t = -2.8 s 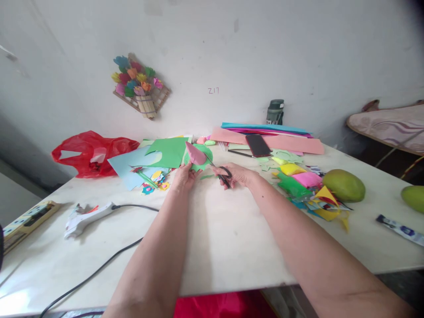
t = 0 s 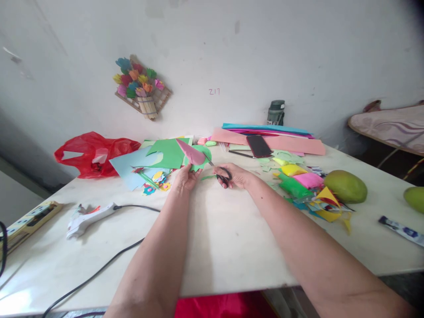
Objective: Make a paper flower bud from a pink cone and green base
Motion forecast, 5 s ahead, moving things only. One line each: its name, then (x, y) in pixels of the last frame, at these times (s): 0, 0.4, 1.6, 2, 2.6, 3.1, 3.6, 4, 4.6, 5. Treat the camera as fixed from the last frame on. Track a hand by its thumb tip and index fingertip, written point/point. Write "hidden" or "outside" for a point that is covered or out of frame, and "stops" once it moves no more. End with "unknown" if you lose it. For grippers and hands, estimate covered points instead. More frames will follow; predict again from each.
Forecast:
pink paper cone with green base: (197, 157) (198, 157) hidden (198, 164) (201, 170) (201, 169) (202, 171) stops

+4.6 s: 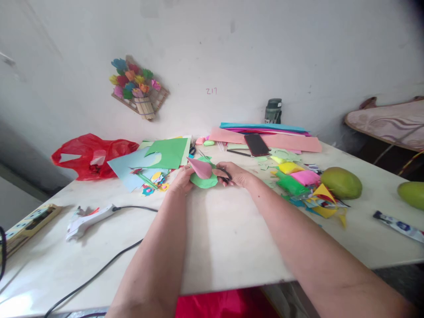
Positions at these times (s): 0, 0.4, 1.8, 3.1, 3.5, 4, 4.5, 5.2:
pink paper cone with green base: (203, 170) (203, 171) (203, 171) (212, 166) (213, 155) (216, 154) (215, 156) (198, 153)
black-handled scissors: (219, 170) (220, 169) (219, 167) (237, 151) (239, 149) (240, 146) (241, 145) (235, 149)
left hand: (200, 166)/(201, 163) (202, 167)/(203, 165) (200, 167)/(201, 165) (203, 162)/(205, 159) (207, 159)/(211, 148) (211, 164)/(215, 154) (213, 166)/(217, 152) (193, 147)/(195, 148)
right hand: (211, 172)/(215, 173) (211, 172)/(215, 173) (212, 169)/(216, 170) (228, 154)/(232, 151) (230, 151)/(230, 147) (232, 150)/(231, 142) (231, 149)/(230, 141) (226, 151)/(229, 148)

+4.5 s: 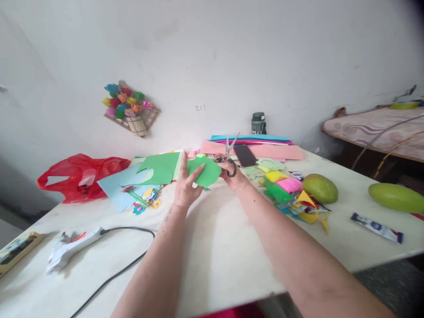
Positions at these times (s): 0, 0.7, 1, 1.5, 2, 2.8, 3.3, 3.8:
pink paper cone with green base: (204, 170) (188, 168) (196, 176) (202, 180) (204, 184) (197, 182) (199, 181) (197, 177)
black-handled scissors: (228, 159) (224, 163) (222, 166) (220, 169) (221, 171) (218, 172) stops
left hand: (203, 180)/(205, 167) (183, 163)/(185, 164) (191, 172)/(195, 171) (195, 183)/(194, 181) (197, 186)/(190, 192) (195, 180)/(195, 179) (193, 178)/(192, 179) (190, 176)/(191, 172)
right hand: (219, 164)/(218, 155) (215, 165)/(218, 161) (212, 170)/(216, 165) (214, 176)/(215, 169) (214, 176)/(217, 171) (208, 176)/(214, 174) (208, 178)/(213, 172) (206, 175)/(213, 173)

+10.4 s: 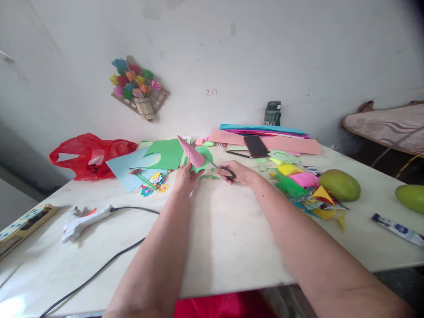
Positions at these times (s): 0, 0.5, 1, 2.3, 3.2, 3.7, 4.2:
pink paper cone with green base: (197, 158) (197, 166) (200, 173) (202, 176) (205, 177) (206, 174) (207, 172)
left hand: (193, 160)/(191, 160) (187, 157)/(189, 158) (197, 163)/(197, 165) (201, 167)/(200, 166) (202, 169)/(201, 170) (204, 169)/(203, 168) (206, 169)/(204, 167)
right hand: (214, 171)/(222, 175) (216, 173)/(222, 177) (219, 176)/(222, 178) (221, 177)/(220, 178) (218, 176)/(223, 177) stops

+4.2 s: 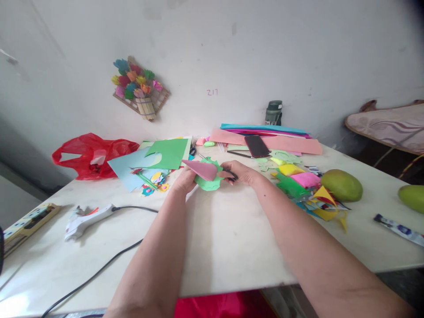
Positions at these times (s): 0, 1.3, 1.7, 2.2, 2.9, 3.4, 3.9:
pink paper cone with green base: (207, 172) (205, 176) (204, 175) (199, 173) (197, 176) stops
left hand: (207, 168)/(205, 167) (206, 169)/(203, 169) (202, 169)/(199, 170) (199, 162)/(197, 164) (199, 165)/(197, 167) stops
right hand: (217, 177)/(224, 175) (222, 180)/(225, 180) (220, 178)/(223, 179) (222, 179)/(220, 180) (222, 183)/(222, 183) (220, 184)/(221, 184) (219, 183)/(218, 184)

